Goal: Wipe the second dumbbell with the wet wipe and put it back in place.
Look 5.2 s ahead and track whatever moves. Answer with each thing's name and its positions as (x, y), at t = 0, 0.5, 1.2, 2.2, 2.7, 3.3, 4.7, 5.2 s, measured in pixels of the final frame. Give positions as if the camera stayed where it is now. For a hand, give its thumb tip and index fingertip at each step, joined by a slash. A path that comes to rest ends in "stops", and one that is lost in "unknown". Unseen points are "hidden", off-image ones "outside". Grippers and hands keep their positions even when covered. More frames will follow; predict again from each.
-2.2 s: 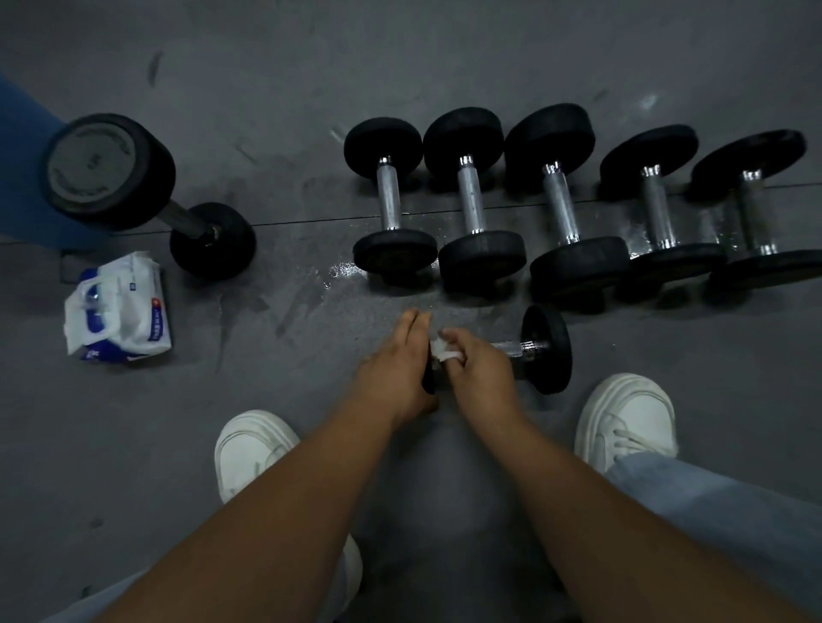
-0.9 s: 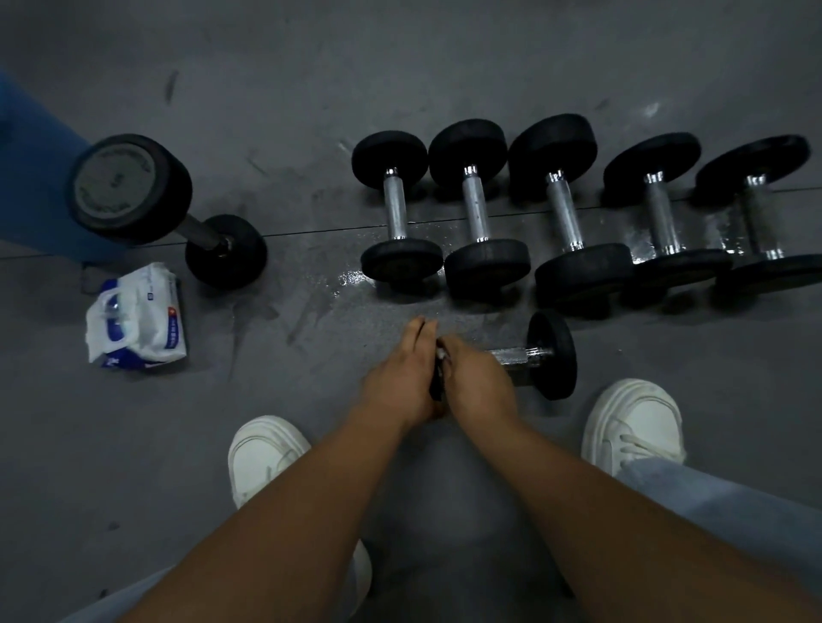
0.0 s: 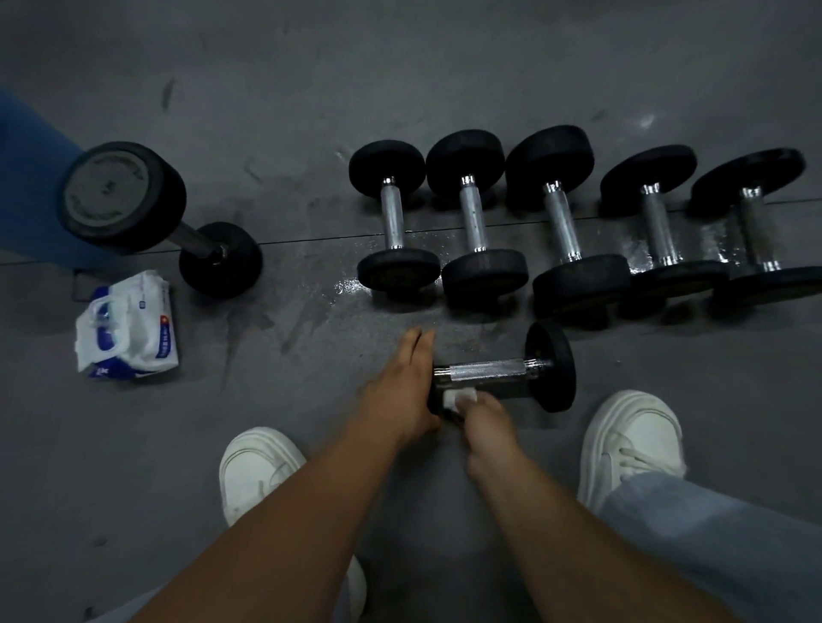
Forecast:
white wet wipe: (459, 399) (453, 373) (437, 356) (443, 350) (514, 387) (529, 346) (528, 388) (523, 381)
right hand: (453, 403)/(450, 397) (455, 371)/(458, 367) (446, 378)/(430, 352) (446, 369)/(436, 367) (530, 401)/(533, 395) (510, 425)/(526, 353) (525, 379)/(526, 383) (522, 375)/(507, 371)

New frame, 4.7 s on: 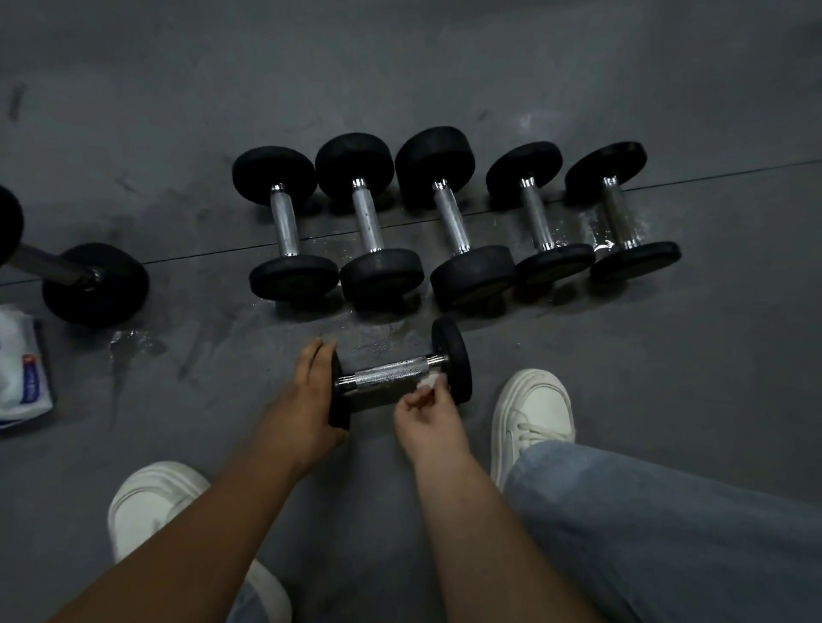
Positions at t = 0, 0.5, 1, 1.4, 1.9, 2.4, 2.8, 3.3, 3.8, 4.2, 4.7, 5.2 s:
white wet wipe: (430, 380) (427, 374) (399, 341) (412, 342) (339, 364) (339, 352) (341, 359) (338, 351) (341, 362) (338, 349) (347, 401) (348, 385)
left hand: (346, 436)/(329, 341) (344, 434)/(326, 340) (344, 435)/(328, 339) (342, 424)/(326, 328) (346, 421)/(330, 328) (347, 417)/(328, 327) (347, 414)/(329, 324) (345, 416)/(328, 324) (347, 414)/(328, 322) (346, 416)/(329, 325) (348, 414)/(327, 321) (351, 412)/(329, 323)
right hand: (428, 372)/(427, 376) (424, 369)/(414, 366) (406, 343)/(399, 345) (432, 357)/(425, 325) (325, 387)/(324, 365) (353, 377)/(344, 333) (361, 413)/(343, 351) (356, 397)/(343, 336) (353, 417)/(337, 355) (349, 386)/(341, 334) (342, 402)/(333, 411) (336, 389)/(325, 379)

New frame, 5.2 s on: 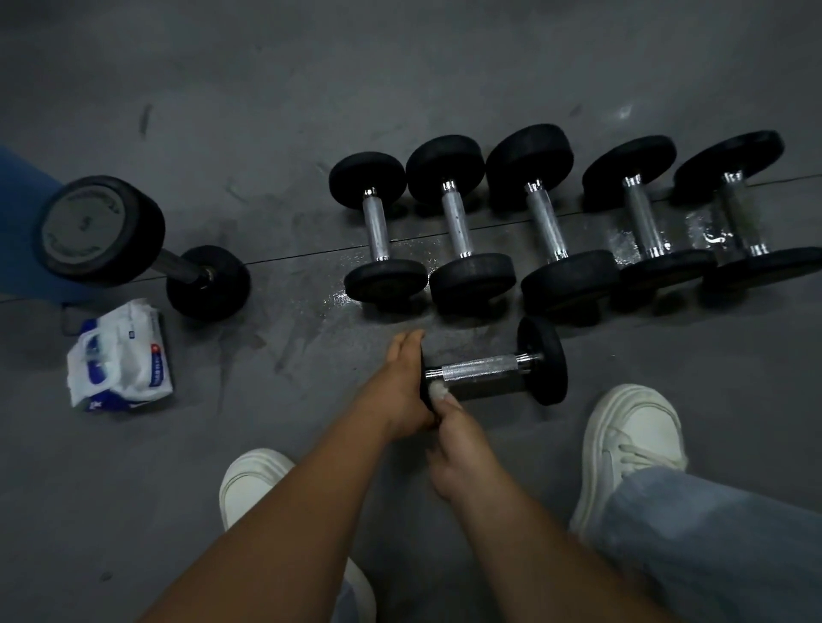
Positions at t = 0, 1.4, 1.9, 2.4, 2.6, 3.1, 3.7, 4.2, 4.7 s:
white wet wipe: (439, 390) (523, 344) (522, 364) (521, 383) (517, 383) (518, 381) (512, 366) (530, 425) (534, 392)
right hand: (427, 394)/(417, 384) (538, 376)/(535, 362) (499, 404)/(492, 399) (515, 380)/(515, 362) (515, 378)/(503, 364) (509, 368)/(509, 374) (521, 351)/(509, 364) (524, 408)/(510, 416) (503, 396)/(515, 389)

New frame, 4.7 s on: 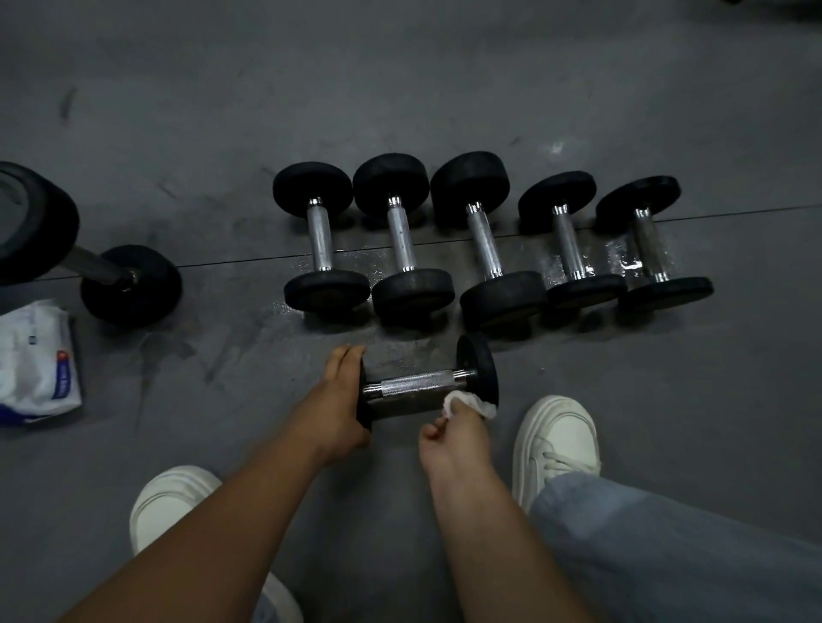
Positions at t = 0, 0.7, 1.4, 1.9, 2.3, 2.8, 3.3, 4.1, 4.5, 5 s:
white wet wipe: (467, 403) (460, 362) hidden hidden (368, 387) (385, 366) (402, 374) (383, 388) (383, 396) (383, 407)
right hand: (439, 407)/(449, 400) (448, 396)/(450, 378) (440, 371)/(433, 362) (445, 386)/(443, 359) (374, 397)/(361, 379) (392, 381)/(382, 362) (405, 390)/(406, 393) (393, 401)/(395, 401) (422, 384)/(419, 384) (399, 398)/(398, 388)

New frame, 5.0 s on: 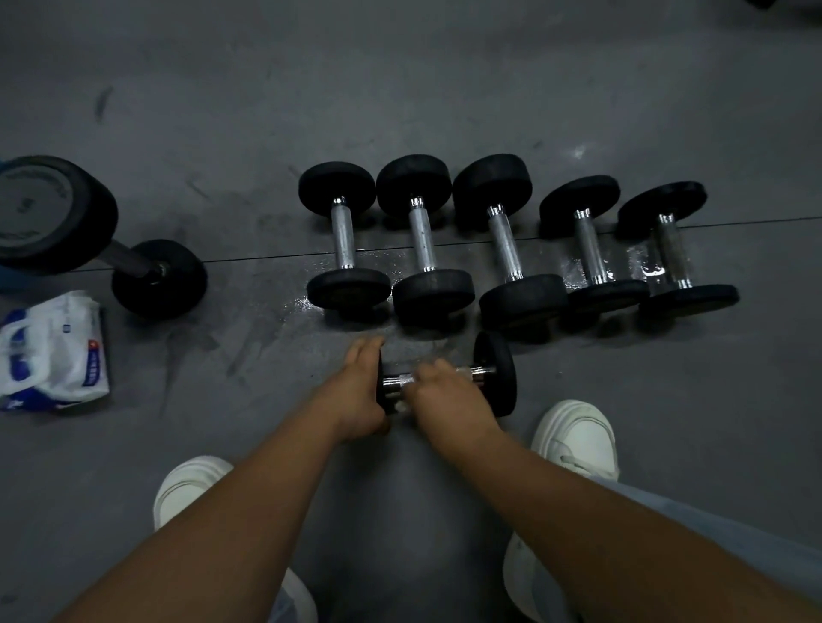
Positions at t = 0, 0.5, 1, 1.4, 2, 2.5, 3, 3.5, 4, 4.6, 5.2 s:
white wet wipe: (402, 405) (416, 407) (430, 410) (440, 411) (474, 391) (447, 351) (441, 356) (431, 366) (421, 376) (438, 366) (411, 373)
right hand: (419, 396)/(417, 387) (462, 389)/(463, 375) (448, 382)/(448, 377) (435, 416)/(429, 411) (470, 392)/(469, 387) (468, 359)/(455, 349) (437, 368)/(432, 368) (439, 366)/(426, 350) (433, 373)/(419, 353) (445, 370)/(438, 352) (417, 388)/(409, 376)

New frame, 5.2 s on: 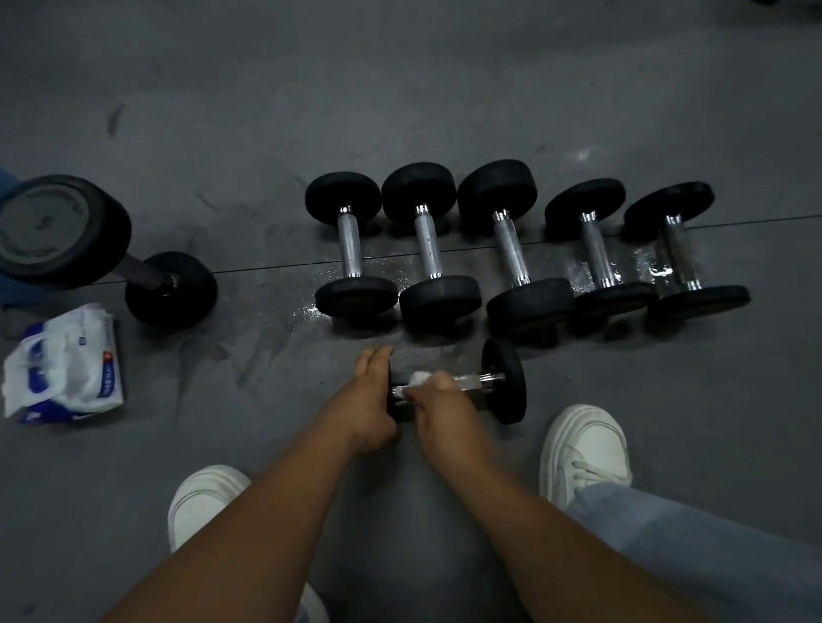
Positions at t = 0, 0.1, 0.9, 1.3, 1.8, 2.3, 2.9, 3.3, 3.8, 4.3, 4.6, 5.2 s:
white wet wipe: (420, 380) (457, 377) (482, 405) (469, 399) (471, 397) (474, 391) (453, 392) (436, 375) (424, 392) (423, 407) (415, 396) (424, 396)
left hand: (394, 430)/(389, 344) (394, 430)/(387, 344) (395, 436)/(388, 344) (392, 436)/(388, 347) (394, 437)/(390, 348) (393, 432)/(390, 348) (394, 437)/(390, 348) (396, 430)/(389, 346) (396, 433)/(385, 337) (424, 449)/(401, 353) (419, 438)/(394, 343) (413, 450)/(386, 349)
right hand: (425, 395)/(418, 383) (453, 380)/(451, 369) (480, 402)/(476, 394) (460, 401)/(465, 384) (472, 384)/(466, 392) (468, 390)/(470, 382) (469, 378)/(455, 386) (434, 398)/(425, 380) (440, 398)/(431, 372) (435, 425)/(428, 393) (431, 428)/(419, 398) (436, 396)/(423, 376)

